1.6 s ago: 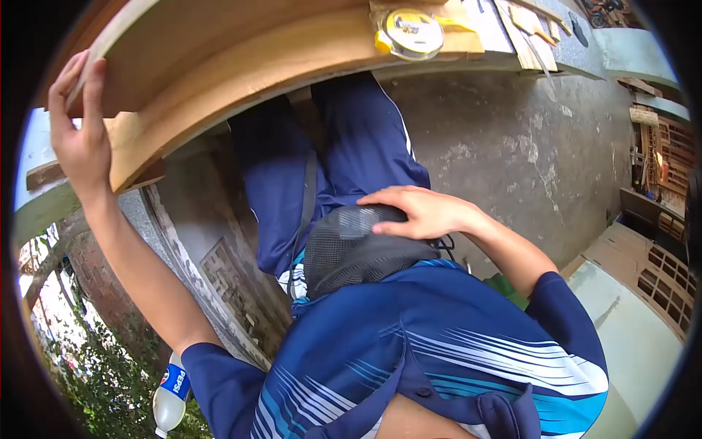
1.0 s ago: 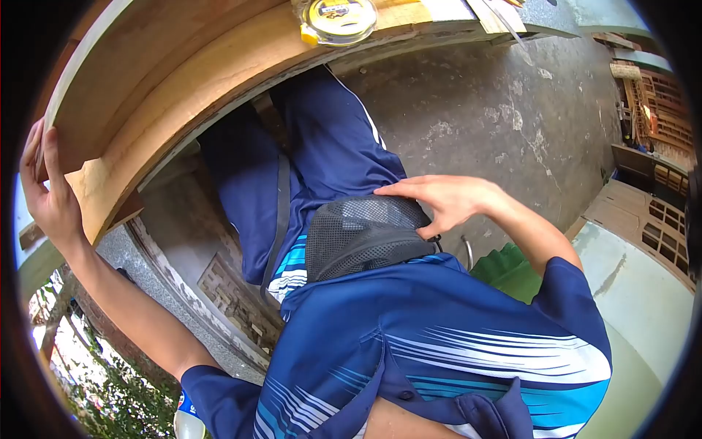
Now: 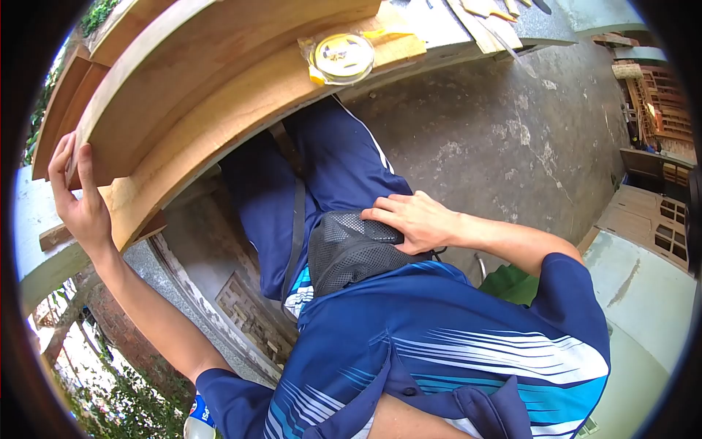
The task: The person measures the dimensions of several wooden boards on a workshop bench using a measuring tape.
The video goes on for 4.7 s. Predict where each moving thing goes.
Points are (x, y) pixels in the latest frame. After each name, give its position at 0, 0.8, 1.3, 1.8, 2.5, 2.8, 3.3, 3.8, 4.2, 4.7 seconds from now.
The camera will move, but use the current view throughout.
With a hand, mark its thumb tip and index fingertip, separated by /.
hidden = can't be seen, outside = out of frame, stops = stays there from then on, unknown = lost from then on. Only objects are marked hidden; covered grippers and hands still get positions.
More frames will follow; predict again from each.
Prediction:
yellow tape measure: (341, 58) (341, 58) (341, 58) (337, 79) (374, 97) (381, 89) (374, 97) (249, 179) hidden outside
left hand: (83, 148)/(77, 138) (62, 160)/(65, 135) (63, 147)/(73, 119) (82, 195)/(61, 171) (376, 242)/(376, 227) (378, 251)/(380, 235) (372, 247)/(376, 230) (219, 210)/(174, 168) (56, 254)/(48, 237) (60, 165)/(65, 157)
right hand: (393, 244)/(366, 215) (355, 87)/(371, 37) (341, 103)/(359, 16) (329, 115)/(324, 42) (364, 128)/(358, 56) (369, 123)/(368, 49) (370, 131)/(360, 54) (258, 238)/(194, 166) outside outside

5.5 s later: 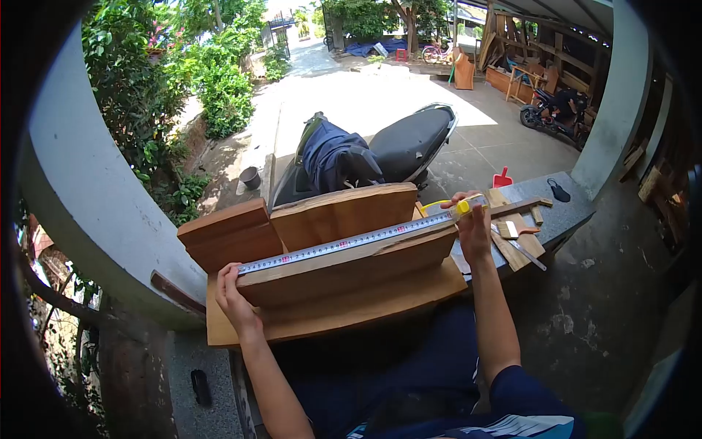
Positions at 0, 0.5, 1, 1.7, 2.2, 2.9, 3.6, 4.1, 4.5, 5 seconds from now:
yellow tape measure: (469, 206) (469, 203) (467, 203) (473, 230) (471, 237) (484, 233) (477, 233) stops
left hand: (231, 268)/(238, 265) (231, 273)/(240, 269) (230, 270)/(236, 265) (225, 294)/(226, 287) (230, 293)/(230, 285) (228, 295)/(231, 282) (232, 294)/(231, 285) (245, 288)/(236, 281) (243, 291)/(247, 282) (241, 290)/(245, 281)
right hand: (479, 204)/(465, 197) (477, 202)/(465, 199) (471, 197)/(463, 198) (504, 233)/(495, 207) (492, 249)/(489, 216) (491, 249)/(490, 218) (485, 251)/(483, 222) (485, 251)/(481, 222) (461, 249)/(482, 220) (462, 255)/(469, 216)

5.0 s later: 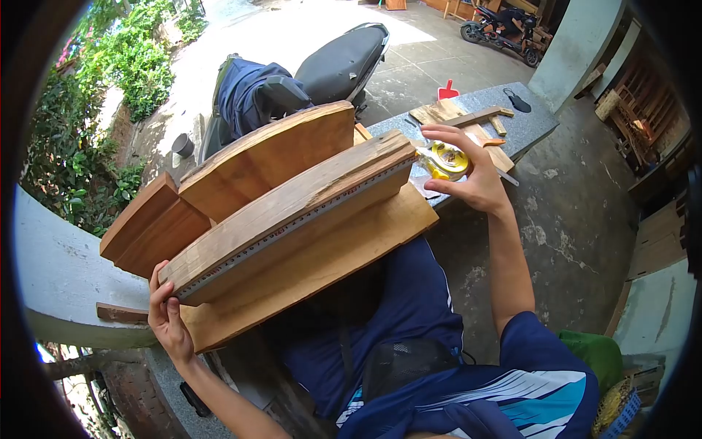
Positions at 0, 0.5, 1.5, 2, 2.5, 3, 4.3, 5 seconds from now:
yellow tape measure: (445, 159) (454, 148) (447, 155) (426, 173) (417, 189) (446, 160) (414, 181) (431, 173)
right hand: (427, 183)/(428, 132) (434, 176)/(437, 142) (437, 177)/(431, 146) (434, 177)/(430, 151) (436, 182)/(430, 153) (430, 175)/(430, 149) (421, 178)/(423, 154) (428, 183)/(425, 154)

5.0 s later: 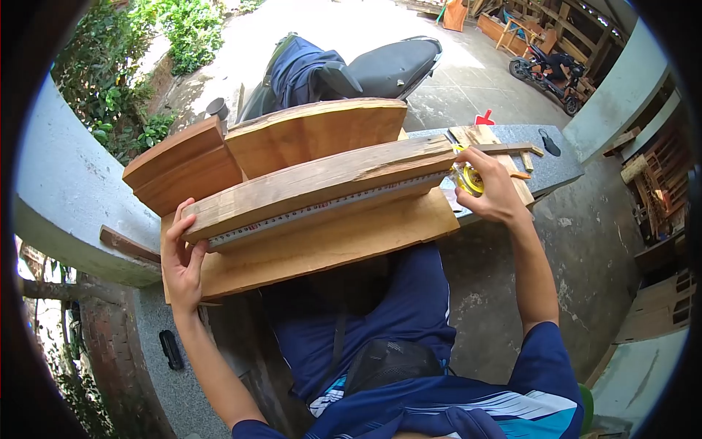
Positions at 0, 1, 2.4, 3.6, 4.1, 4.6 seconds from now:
yellow tape measure: (469, 178) (465, 184) (463, 184) (462, 178) (456, 181) (438, 189)
left hand: (204, 242)/(194, 215) (210, 243)/(195, 212) (214, 253)/(194, 212) (201, 248)/(184, 218) stops
right hand: (461, 190)/(464, 164) (447, 202)/(454, 169) (445, 194)/(455, 174) (444, 189)/(452, 171) (442, 190)/(451, 175) (438, 191)/(447, 175)

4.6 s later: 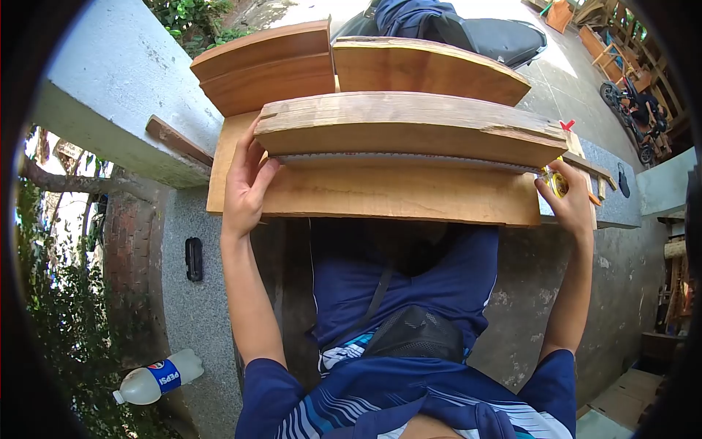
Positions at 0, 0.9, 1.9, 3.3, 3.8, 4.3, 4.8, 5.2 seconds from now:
left hand: (276, 162)/(263, 117) (275, 159)/(262, 116) (279, 162)/(263, 117) (266, 161)/(250, 123) (275, 162)/(261, 120) stops

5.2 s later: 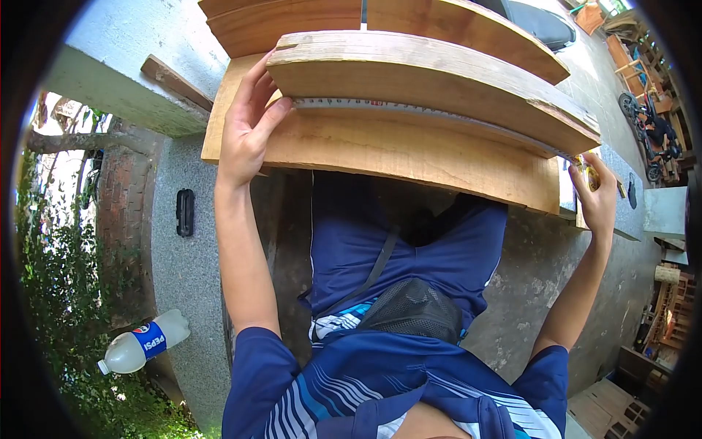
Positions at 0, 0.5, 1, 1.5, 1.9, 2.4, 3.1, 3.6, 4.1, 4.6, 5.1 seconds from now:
yellow tape measure: (588, 175) (585, 175) (581, 175) (582, 174) (594, 172) (588, 197) (649, 159) (632, 145) (648, 131) (647, 146) (640, 141)
left hand: (287, 101)/(276, 52) (293, 101)/(277, 53) (297, 106)/(280, 52) (298, 105)/(281, 55) (297, 101)/(262, 39) (274, 71)/(278, 50) (278, 16)/outside (286, 26)/(301, 22) (280, 38)/(290, 33) (265, 51)/(281, 43) (263, 70)/(273, 48)
right hand: (574, 166)/(580, 164) (571, 165)/(578, 164) (566, 168)/(573, 164) (565, 170)/(571, 166) (569, 168)/(575, 159) (580, 199)/(585, 192) (623, 125)/(615, 141) (616, 160)/(609, 116) (631, 124)/(632, 108) (633, 137)/(631, 140) (624, 133)/(626, 138)

